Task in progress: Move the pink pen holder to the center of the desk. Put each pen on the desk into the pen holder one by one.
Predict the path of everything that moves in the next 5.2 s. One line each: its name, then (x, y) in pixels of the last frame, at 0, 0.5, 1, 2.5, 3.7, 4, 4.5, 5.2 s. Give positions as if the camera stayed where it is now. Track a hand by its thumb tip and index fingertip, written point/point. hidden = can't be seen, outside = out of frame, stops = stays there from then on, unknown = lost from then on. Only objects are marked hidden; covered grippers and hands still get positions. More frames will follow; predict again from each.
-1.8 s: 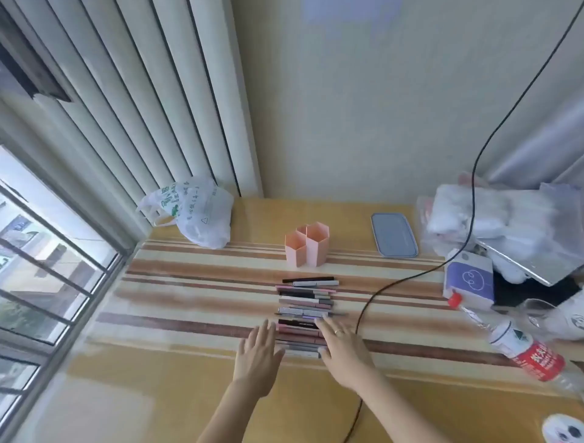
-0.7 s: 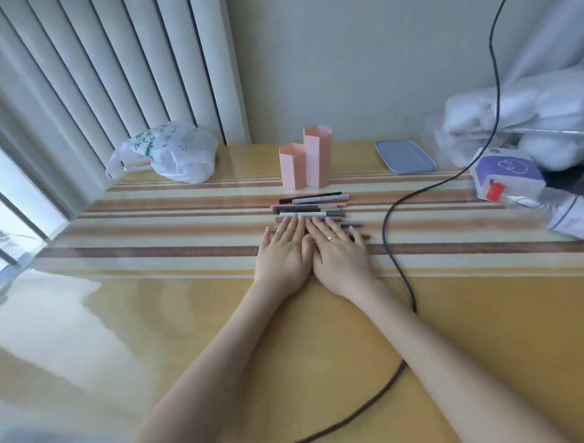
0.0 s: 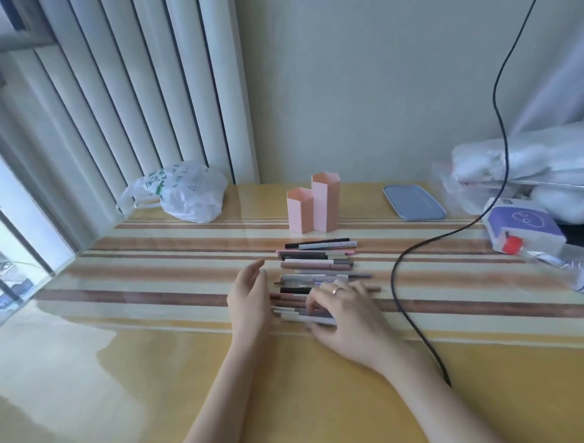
pink hexagonal pen holder: (314, 205) (314, 205) (314, 205) (240, 258) (275, 261) (273, 260) (259, 255) (251, 254)
white pen with gray cap: (308, 320) (308, 320) (308, 320) (320, 321) (310, 291) (319, 278) (268, 284) (262, 280)
left hand: (260, 270)/(264, 256) (308, 261)/(303, 237) (298, 242)/(293, 230) (243, 283)/(208, 268) (261, 295)/(251, 262) (279, 294)/(248, 263) (260, 286)/(228, 266) (252, 287)/(222, 267)
right hand: (304, 316)/(310, 309) (307, 264)/(316, 237) (319, 262)/(315, 235) (326, 323)/(326, 321) (330, 276)/(350, 274) (343, 271)/(362, 275) (316, 291)/(322, 282) (333, 298)/(337, 296)

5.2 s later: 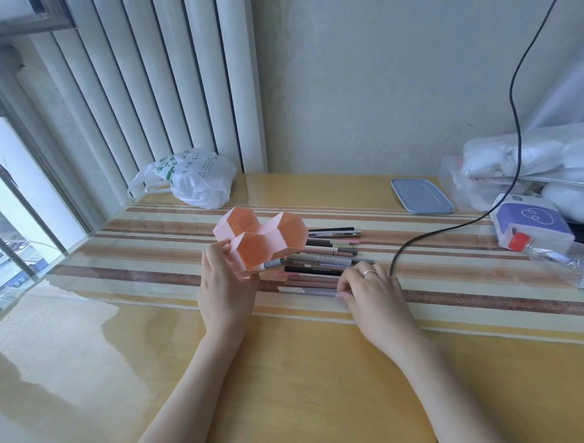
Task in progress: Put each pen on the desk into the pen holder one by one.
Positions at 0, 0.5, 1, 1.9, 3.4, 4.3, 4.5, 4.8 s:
pink hexagonal pen holder: (257, 239) (263, 240) (269, 243) (270, 243) (269, 242) stops
white pen with gray cap: (267, 265) (275, 270) (282, 277) (283, 276) (283, 272) (279, 267) stops
thin silver makeup brush: (310, 292) (340, 261) (342, 250) (323, 265) (325, 255) (320, 249) stops
silver-blue makeup brush: (308, 289) (308, 289) (308, 289) (308, 289) (380, 242) (320, 245) stops
dusty pink cosmetic pen: (312, 284) (312, 284) (312, 284) (312, 284) (312, 284) (321, 286) (321, 286) (321, 274)
left hand: (257, 271)/(229, 250) (257, 274)/(235, 246) (258, 280)/(247, 248) (258, 279)/(246, 247) (261, 278)/(246, 243) (262, 274)/(241, 242) stops
right hand: (335, 285)/(339, 283) (346, 262)/(340, 259) (365, 253)/(370, 244) (338, 267)/(335, 259) (406, 240)/(447, 242) (352, 283)/(351, 278) (352, 283)/(352, 280) (356, 252)/(359, 243)

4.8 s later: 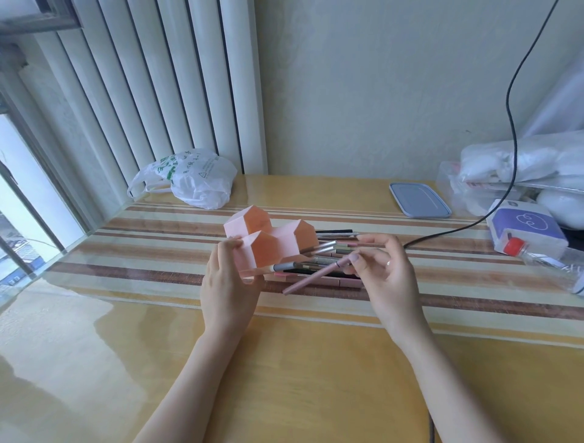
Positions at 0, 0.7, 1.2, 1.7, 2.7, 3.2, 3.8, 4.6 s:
white pen with gray cap: (278, 268) (288, 262) (295, 258) (284, 253) (285, 255) (290, 258) (297, 261) (292, 256)
dusty pink cosmetic pen: (319, 273) (318, 261) (296, 269) (284, 260) (285, 262) (300, 276) (295, 273) (290, 268)
dusty pink cosmetic pen: (332, 282) (332, 282) (325, 281) (322, 281) (330, 272) (318, 260) (296, 268) (291, 263)
pink and silver makeup brush: hidden hidden hidden hidden (317, 278) (331, 279) (345, 280) (347, 265)
left hand: (260, 273)/(241, 242) (262, 280)/(252, 245) (264, 279)/(251, 244) (261, 270)/(239, 242) (260, 271)/(240, 242) (266, 279)/(256, 245) (262, 278)/(250, 243) (265, 272)/(245, 243)
right hand: (354, 253)/(357, 244) (355, 252)/(364, 261) (311, 274)/(307, 269) (349, 276)/(357, 269) (365, 252)/(366, 249) (349, 254)/(357, 255) (360, 277)/(359, 272) (395, 256)/(395, 250)

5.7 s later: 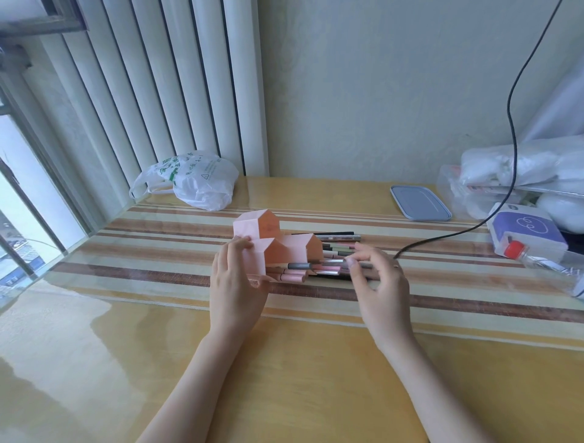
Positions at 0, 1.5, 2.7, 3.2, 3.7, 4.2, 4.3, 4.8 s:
pink hexagonal pen holder: (271, 246) (249, 240) (265, 245) stops
white pen with gray cap: (294, 266) (258, 240) (285, 261) (288, 265) (285, 262) (284, 260) (284, 260) (288, 264)
dusty pink cosmetic pen: (295, 273) hidden (286, 268) (290, 272) (286, 268) (285, 266) (285, 266) (289, 270)
pink and silver makeup brush: (335, 262) (294, 225) hidden (321, 261) (321, 255) (320, 254) (320, 254) hidden
black cosmetic pencil: (333, 277) (325, 269) (344, 257) (318, 271) (314, 266) (313, 265) (312, 265) (315, 269)
pale pink pencil: hidden (324, 263) hidden hidden (340, 273) (338, 275) (338, 275) (366, 254)
left hand: (260, 281)/(251, 241) (247, 262)/(218, 243) (258, 275)/(242, 240) stops
right hand: (352, 261)/(349, 262) (365, 265)/(358, 262) (390, 243)/(382, 244) (341, 268)/(336, 263) (377, 284)/(367, 274) (386, 287)/(375, 275) (382, 284)/(374, 277) (415, 244)/(422, 241)

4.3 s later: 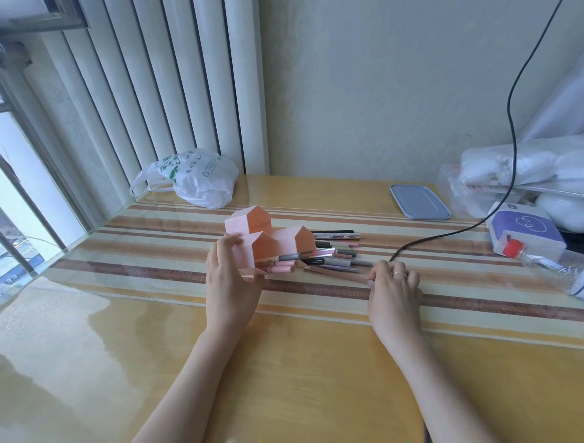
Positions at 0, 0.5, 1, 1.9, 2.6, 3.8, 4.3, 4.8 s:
white pen with gray cap: (284, 258) (288, 261) (297, 266) (289, 262) hidden (287, 262) (288, 264) (285, 259)
dusty pink cosmetic pen: (281, 269) (286, 273) (293, 279) (282, 268) (273, 262) (280, 268) (282, 271) (276, 266)
dusty pink cosmetic pen: (285, 264) (289, 268) (298, 274) hidden hidden hidden hidden hidden
black cosmetic pencil: (312, 261) (316, 266) (324, 273) (319, 260) (313, 252) (318, 260) hidden hidden
pale pink pencil: (338, 273) (366, 252) (338, 253) (281, 261) (272, 257) (274, 260) (274, 262) (268, 259)
lavender makeup brush: (339, 269) (339, 269) (339, 269) (339, 269) (330, 277) (353, 250) (318, 266) (310, 259)
left hand: (257, 274)/(241, 238) (256, 276)/(245, 238) (262, 281)/(254, 240) (260, 272)/(246, 238) (260, 270)/(239, 239) (263, 271)/(244, 239) (265, 273)/(247, 238) (259, 273)/(242, 240)
right hand: (381, 282)/(374, 275) (414, 241)/(421, 239) (377, 246)/(386, 242) (374, 281)/(366, 258) (356, 280)/(356, 278) (398, 241)/(405, 241) (338, 266)/(334, 263) (358, 284)/(353, 249)

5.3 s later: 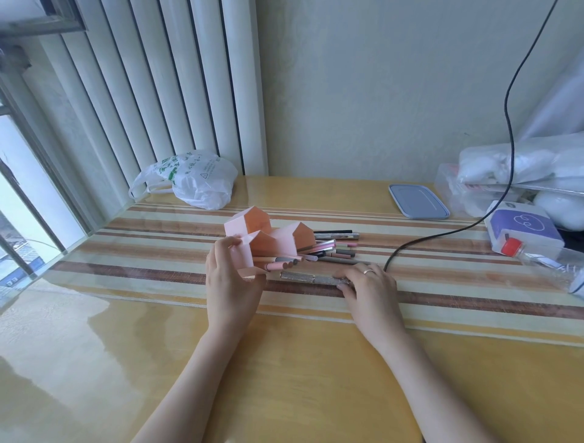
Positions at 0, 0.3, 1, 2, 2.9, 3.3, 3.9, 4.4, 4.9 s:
dusty pink cosmetic pen: (275, 267) (274, 266) (284, 274) (288, 277) hidden hidden hidden hidden (274, 267)
pink and silver makeup brush: (319, 245) (319, 245) (326, 257) hidden (311, 238) (309, 234) (311, 236) (315, 242) hidden
black cosmetic pencil: hidden hidden (321, 265) hidden (305, 246) (304, 243) (305, 246) hidden hidden
white printed pen: (315, 279) (339, 267) (352, 267) (298, 263) (260, 251) (259, 249) (260, 250) (266, 253) (271, 258)
gray pencil: (338, 261) (338, 261) (338, 261) (338, 261) (338, 261) (324, 278) (338, 280) (333, 259) (351, 246)
right hand: (341, 282)/(336, 275) (365, 255)/(361, 249) (363, 255)/(359, 258) (325, 262)/(335, 269) (348, 276)/(349, 248) (355, 285)/(350, 279) (347, 254)/(352, 241) (366, 247)/(384, 250) (388, 243)/(407, 256)

